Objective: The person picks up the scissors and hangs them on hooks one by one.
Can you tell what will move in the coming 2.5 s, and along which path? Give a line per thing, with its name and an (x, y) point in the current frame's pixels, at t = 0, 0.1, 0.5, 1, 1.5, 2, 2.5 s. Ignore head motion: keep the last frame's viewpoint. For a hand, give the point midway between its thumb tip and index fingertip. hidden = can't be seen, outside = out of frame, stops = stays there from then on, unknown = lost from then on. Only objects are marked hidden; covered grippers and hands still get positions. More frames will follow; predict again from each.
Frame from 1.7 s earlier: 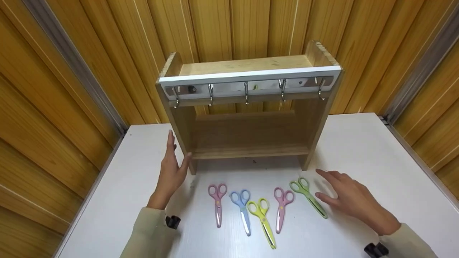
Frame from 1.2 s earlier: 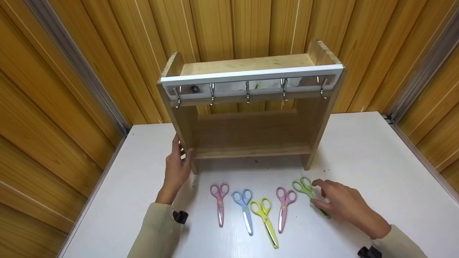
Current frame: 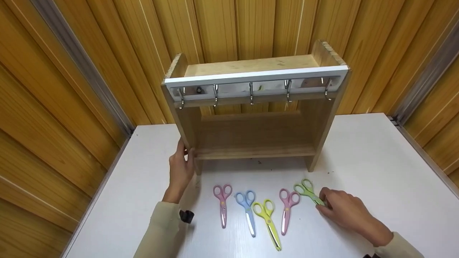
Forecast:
green scissors: (312, 196) (312, 196) (314, 193) (319, 188) (323, 179) (326, 158) (326, 139)
right hand: (322, 207) (324, 207) (329, 203) (337, 197) (338, 188) (341, 169) (342, 151)

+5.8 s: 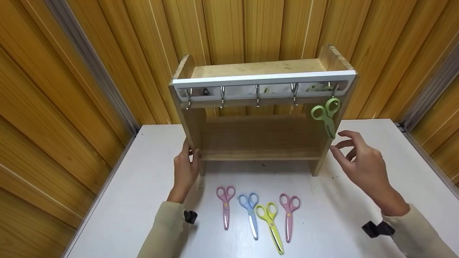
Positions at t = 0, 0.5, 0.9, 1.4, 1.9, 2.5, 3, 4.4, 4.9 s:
pink scissors: (289, 215) (289, 215) (289, 215) (289, 215) (289, 215) (291, 213) (291, 204) (298, 200) (302, 191)
right hand: (339, 145) (325, 163) (310, 177) (297, 195) (289, 207) (289, 213) (302, 206) (312, 214) (319, 202)

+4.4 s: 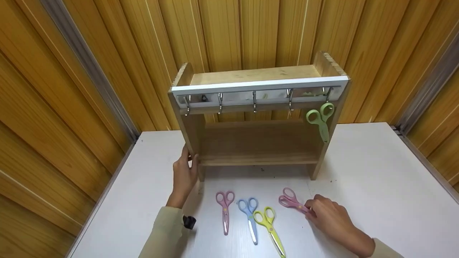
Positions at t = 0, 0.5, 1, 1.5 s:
pink scissors: (297, 204) (300, 195) (303, 181) (300, 166)
right hand: (311, 218) (317, 206) (319, 191) (315, 177)

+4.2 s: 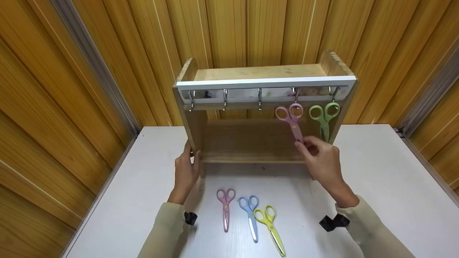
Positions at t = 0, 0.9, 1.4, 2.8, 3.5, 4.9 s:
yellow scissors: (270, 227) (270, 227) (270, 227) (270, 227) (274, 218) (277, 215)
right hand: (301, 146) (299, 147) (298, 161) (278, 233) (288, 229) (291, 224)

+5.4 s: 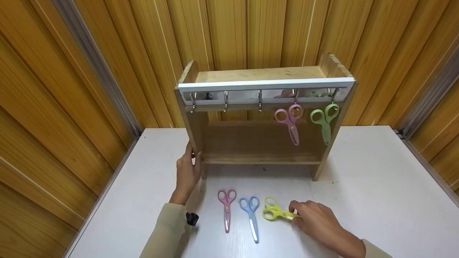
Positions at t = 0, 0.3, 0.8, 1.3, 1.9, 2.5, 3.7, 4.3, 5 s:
yellow scissors: (282, 213) (283, 210) (284, 197) (282, 175) (276, 151) (270, 138) (261, 126) stops
right hand: (298, 220) (299, 217) (300, 206) (298, 185) (292, 162) (284, 149) (271, 138) (271, 141) (271, 145)

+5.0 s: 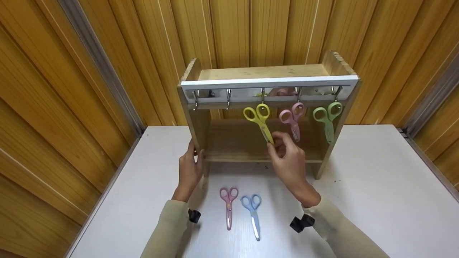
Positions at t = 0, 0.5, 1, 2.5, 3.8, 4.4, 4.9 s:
blue scissors: (254, 214) (254, 214) (254, 214) (257, 210) (260, 206) (262, 201) (264, 200)
right hand: (273, 143) (270, 152) (262, 180) (257, 212) (267, 209) (271, 206) (276, 213)

